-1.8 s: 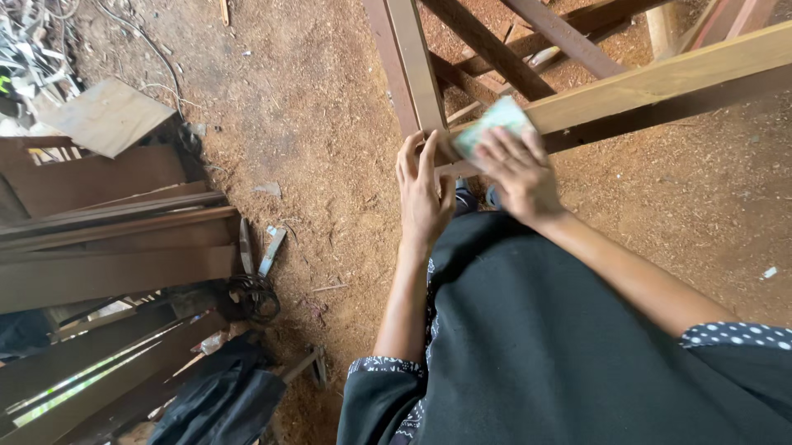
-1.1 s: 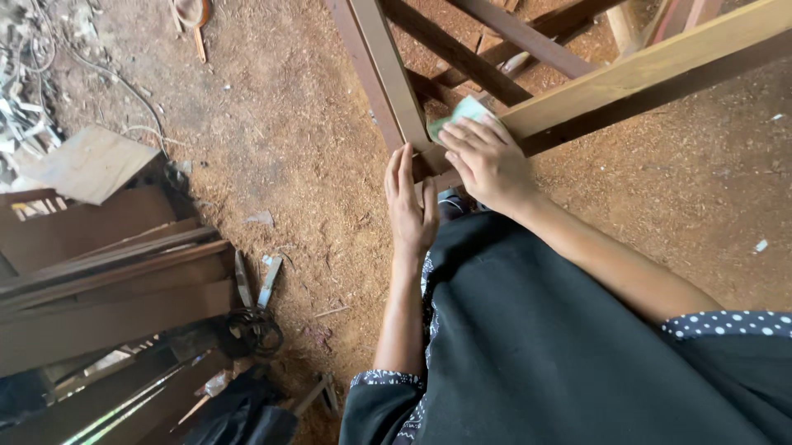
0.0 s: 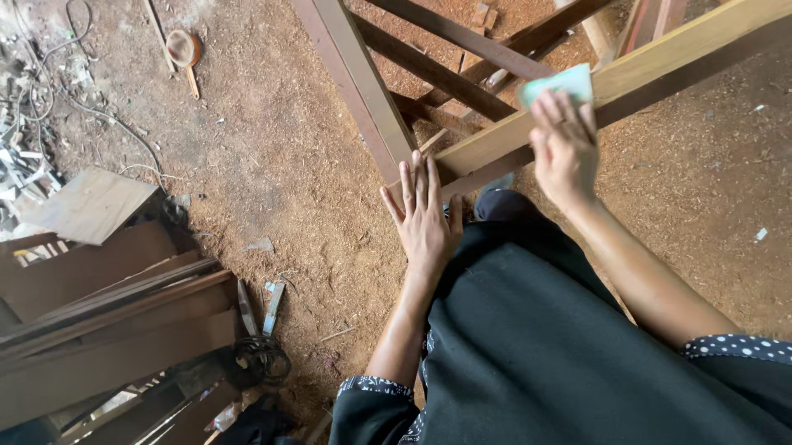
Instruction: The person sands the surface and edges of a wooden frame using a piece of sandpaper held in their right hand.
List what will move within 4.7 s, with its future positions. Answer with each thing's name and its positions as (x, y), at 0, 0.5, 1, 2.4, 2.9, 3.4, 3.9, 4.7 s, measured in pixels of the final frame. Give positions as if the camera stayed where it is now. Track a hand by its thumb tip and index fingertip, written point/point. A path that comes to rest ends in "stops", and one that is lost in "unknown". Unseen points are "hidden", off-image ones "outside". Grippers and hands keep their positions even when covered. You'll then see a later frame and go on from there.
green and white sandpaper: (559, 93) (575, 79) (628, 48) (680, 30) (597, 79) (674, 34) (692, 10) outside
left hand: (456, 194)/(423, 157) (509, 189)/(478, 139) (551, 162)/(524, 114) (573, 164)/(554, 111) (583, 163)/(562, 106) (580, 166)/(561, 106) (560, 158)/(536, 98) (643, 96)/(611, 43)
right hand: (525, 134)/(521, 109) (547, 126)/(545, 103) (611, 97)/(608, 73) (668, 61)/(659, 41) (585, 119)/(578, 102) (653, 69)/(649, 53) (661, 45)/(662, 26) outside

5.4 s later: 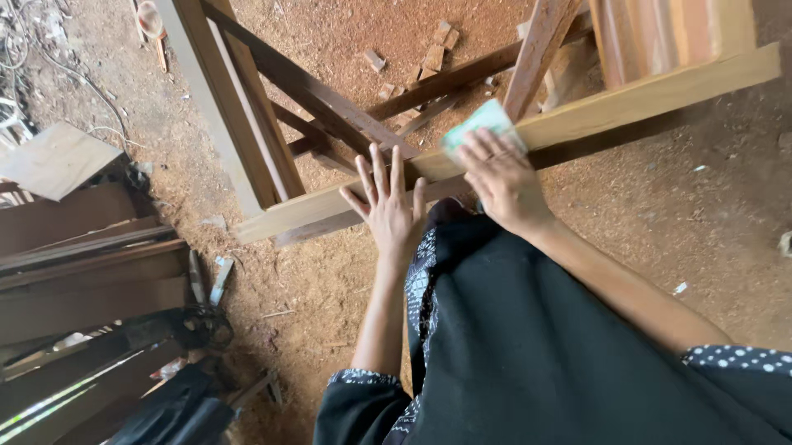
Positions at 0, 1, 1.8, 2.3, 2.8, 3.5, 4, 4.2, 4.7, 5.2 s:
green and white sandpaper: (483, 132) (519, 127) (505, 131) (516, 140) (522, 152) (531, 134) (648, 96) (593, 115) (682, 61) (686, 60)
left hand: (420, 182)/(394, 150) (431, 219)/(404, 170) (432, 212)/(397, 166) (476, 218)/(443, 171) (480, 204)/(454, 157) (490, 198)/(477, 146) (504, 191)/(480, 143) (527, 184)/(508, 134) (566, 174)/(546, 128) (549, 171)/(542, 120)
right hand: (473, 173)/(468, 148) (495, 166)/(494, 142) (479, 169)/(478, 144) (505, 176)/(502, 150) (516, 187)/(511, 167) (522, 171)/(519, 146) (616, 133)/(610, 119) (585, 147)/(586, 128) (663, 104)/(664, 80) (660, 98)/(661, 78)

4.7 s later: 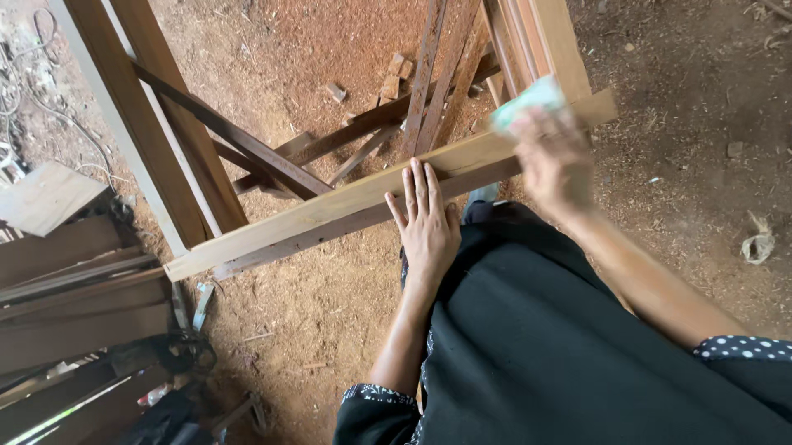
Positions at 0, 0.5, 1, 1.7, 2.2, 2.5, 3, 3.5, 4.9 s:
green and white sandpaper: (530, 108) (527, 108) (497, 138) (479, 147) (567, 83) (565, 84) (553, 46) (551, 53) (571, 12)
left hand: (452, 207)/(424, 168) (436, 205)/(420, 161) (422, 206)/(410, 163) (441, 214)/(422, 162) (503, 207)/(487, 149) (548, 182)/(511, 132) (551, 167)/(511, 122) (549, 171)/(509, 125) (620, 89)/(542, 103)
right hand: (521, 144)/(517, 124) (513, 141)/(509, 124) (491, 172)/(486, 150) (475, 177)/(471, 157) (556, 116)/(552, 97) (554, 127)/(548, 101) (544, 89)/(531, 65) (554, 96)/(538, 88) (598, 16)/(571, 30)

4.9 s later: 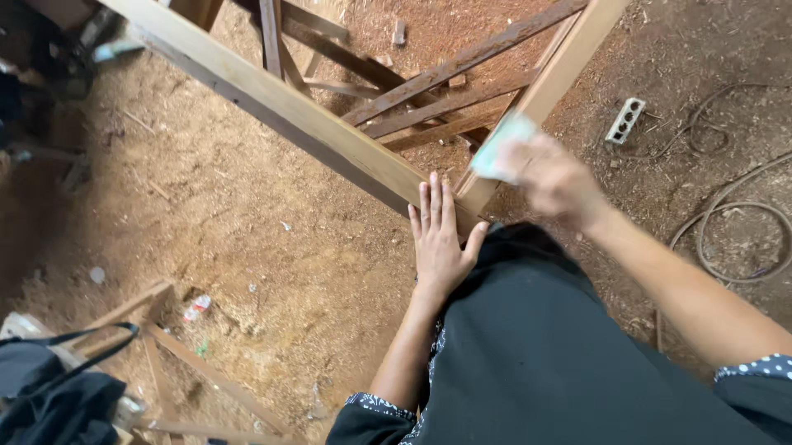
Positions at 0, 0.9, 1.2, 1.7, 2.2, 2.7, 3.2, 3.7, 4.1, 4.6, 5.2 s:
green and white sandpaper: (505, 148) (524, 115) (518, 111) (503, 168) (525, 120) (493, 164) (513, 116) (497, 147) (501, 149) (504, 122) (504, 134)
left hand: (483, 225)/(440, 180) (502, 202)/(444, 176) (503, 204)/(446, 179) (503, 207)/(450, 180) (508, 207)/(450, 183) (498, 204)/(451, 180) (486, 203)/(455, 180) (484, 200)/(454, 179) (484, 201)/(456, 179) (483, 202)/(454, 180) (490, 195)/(449, 186)
right hand: (514, 169)/(493, 157) (526, 160)/(504, 137) (525, 158)/(507, 140) (529, 182)/(501, 175) (521, 163)/(510, 140) (520, 187)/(497, 181) (521, 148)/(503, 132) (517, 171)/(493, 162) (519, 172)/(497, 164) (513, 156)/(500, 141) (530, 156)/(504, 148)

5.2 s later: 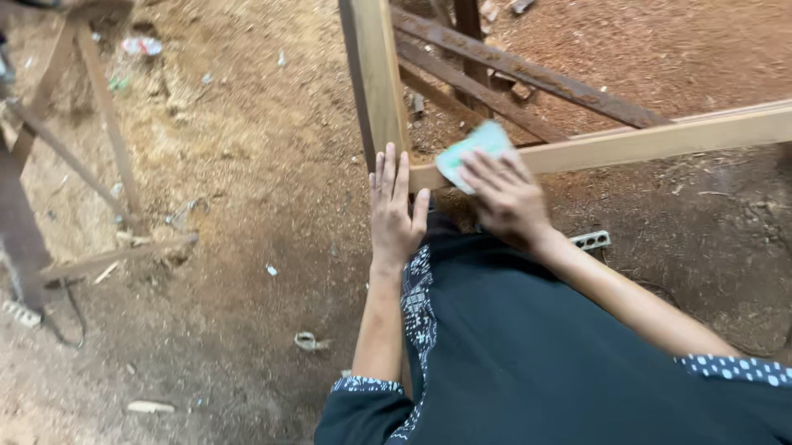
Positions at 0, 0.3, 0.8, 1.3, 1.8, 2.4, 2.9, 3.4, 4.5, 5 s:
green and white sandpaper: (476, 156) (494, 155) (512, 159) (591, 143) (519, 162) (533, 149) (535, 139) (624, 134) (717, 96) outside
left hand: (422, 190)/(401, 153) (435, 206)/(407, 168) (475, 213)/(461, 167) (478, 216)/(467, 166) (478, 215)/(459, 163) (425, 206)/(413, 172) (494, 208)/(468, 155) (554, 190)/(530, 141) (603, 200)/(603, 135) (669, 180)/(675, 113)
right hand: (478, 191)/(466, 166) (477, 191)/(467, 163) (508, 190)/(500, 166) (546, 174)/(545, 151) (518, 191)/(512, 165) (500, 179)/(503, 152) (530, 179)/(521, 157) (626, 172)/(609, 142) (699, 130)/(688, 111) outside

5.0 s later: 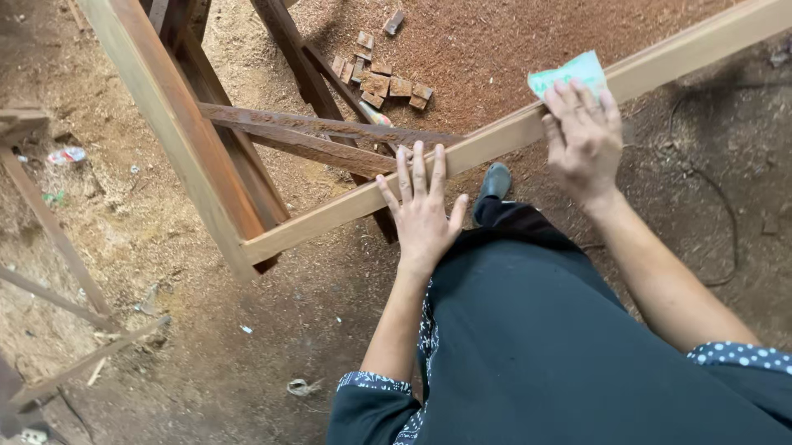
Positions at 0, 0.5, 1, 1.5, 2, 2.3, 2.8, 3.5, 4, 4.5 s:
green and white sandpaper: (568, 80) (515, 125) (472, 147) (525, 112) (518, 123) (615, 70) (694, 55) (709, 7) outside outside
left hand: (466, 196)/(438, 144) (468, 192)/(431, 148) (454, 204)/(399, 165) (444, 209)/(393, 168) (457, 206)/(437, 162) (468, 210)/(447, 162) (511, 188)/(499, 136) (576, 126)/(555, 86) (575, 120)/(561, 79) (582, 123)/(567, 79)
right hand: (539, 120)/(536, 93) (517, 159)/(497, 142) (479, 178)/(459, 159) (512, 156)/(490, 133) (508, 169)/(496, 138) (581, 111)/(588, 80) (664, 75)/(658, 56) (704, 54)/(689, 35) outside (729, 8)/(710, 8)

